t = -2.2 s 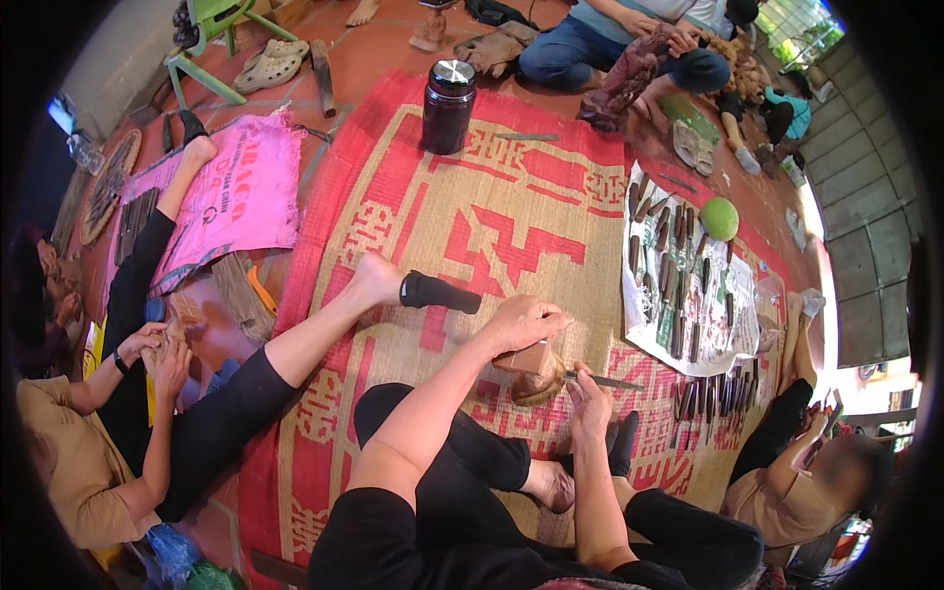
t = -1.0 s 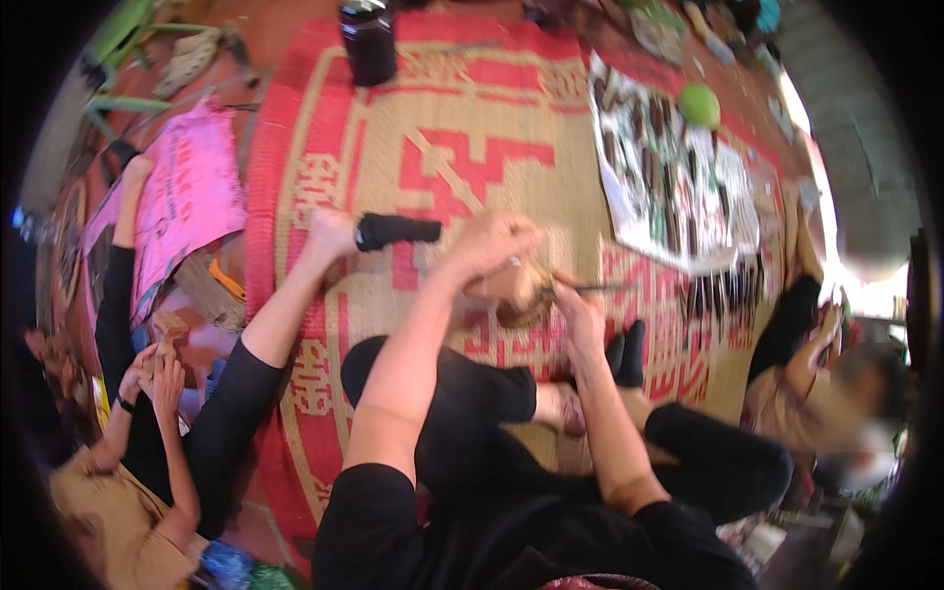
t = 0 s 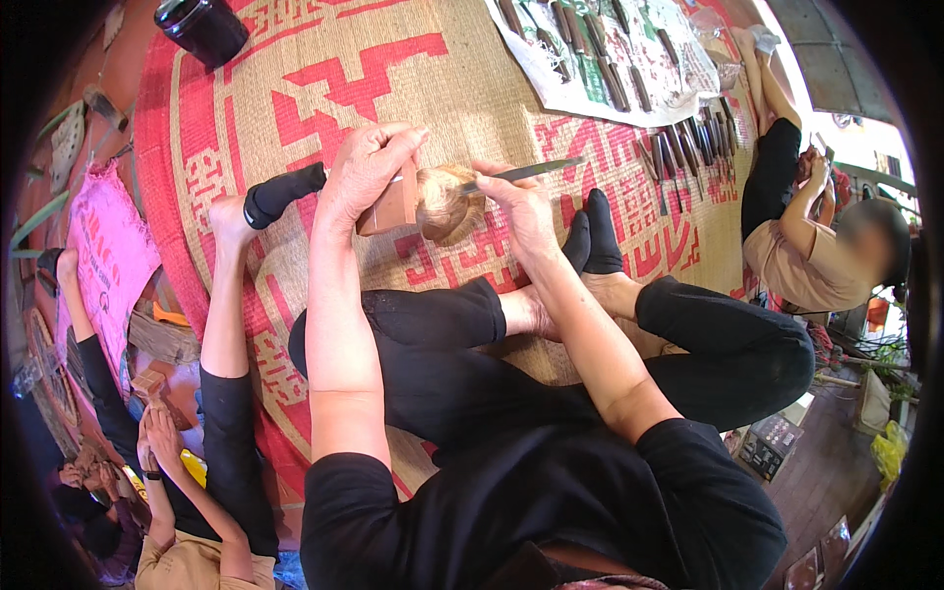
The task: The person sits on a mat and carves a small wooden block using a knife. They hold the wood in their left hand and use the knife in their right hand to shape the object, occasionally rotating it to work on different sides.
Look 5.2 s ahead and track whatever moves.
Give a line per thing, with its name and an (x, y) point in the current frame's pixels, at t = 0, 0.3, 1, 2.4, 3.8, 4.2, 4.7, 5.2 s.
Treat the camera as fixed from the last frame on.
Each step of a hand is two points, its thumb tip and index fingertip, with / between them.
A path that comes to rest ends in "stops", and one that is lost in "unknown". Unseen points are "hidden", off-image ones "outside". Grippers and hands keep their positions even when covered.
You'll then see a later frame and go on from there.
flat metal carving knife: (522, 173) (527, 173) (521, 168) (520, 164) (521, 170) (519, 174) (506, 183) (533, 182)

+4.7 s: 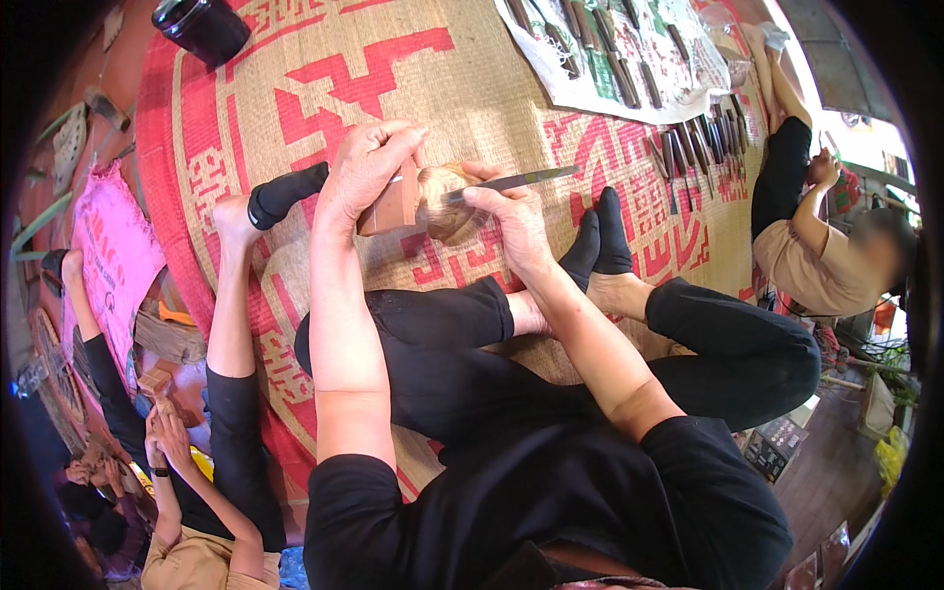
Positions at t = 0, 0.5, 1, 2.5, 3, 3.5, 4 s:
wooden carving with block base: (426, 201) (428, 200) (425, 203) (427, 196) (433, 180) (445, 184) (445, 184)
flat metal carving knife: (513, 181) (541, 180) (520, 179) (539, 179) (558, 164) (541, 156) (536, 147)
left hand: (423, 132)/(417, 161) (425, 131)/(418, 161) (421, 133)/(416, 162) (417, 125)/(407, 159) (412, 108)/(403, 148) (435, 111)/(421, 148) (429, 117)/(417, 149)
right hand: (479, 192)/(475, 171) (494, 188)/(491, 168) (480, 188)/(477, 165) (502, 188)/(501, 184) (511, 170)/(512, 161) (493, 169)/(490, 156) (487, 160)/(485, 148)

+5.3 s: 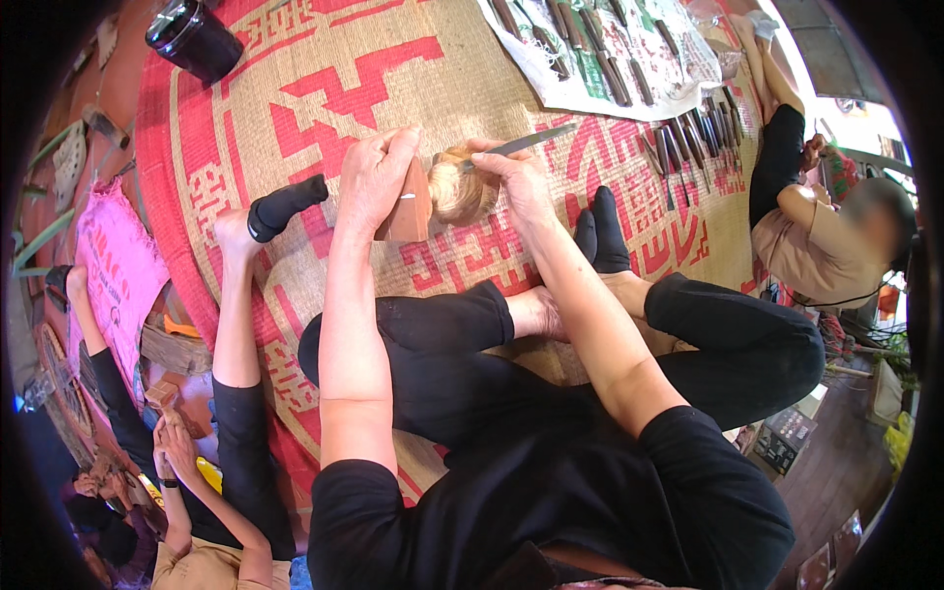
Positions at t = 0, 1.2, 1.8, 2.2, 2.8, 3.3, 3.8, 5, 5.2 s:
wooden carving with block base: (435, 192) (459, 211) (457, 220) (457, 224) (464, 228) (459, 227) (465, 216) (452, 203) (456, 205)
flat metal carving knife: (519, 145) (545, 160) (522, 163) (520, 162) (536, 156) (530, 154) (531, 151) (513, 161) (519, 159)
left hand: (413, 130)/(405, 161) (460, 167)/(429, 183) (464, 177)/(436, 187) (471, 182)/(448, 189) (478, 195)/(451, 197) (474, 193)/(451, 200) (477, 156)/(452, 162) (453, 157)/(445, 157) (459, 160)/(449, 161)
right hand: (479, 157)/(476, 147) (507, 172)/(498, 158) (497, 181)/(485, 165) (493, 184)/(481, 173) (501, 177)/(493, 166) (500, 178)/(487, 167) (503, 172)/(490, 166) (484, 177)/(487, 178) (487, 175)/(491, 179)

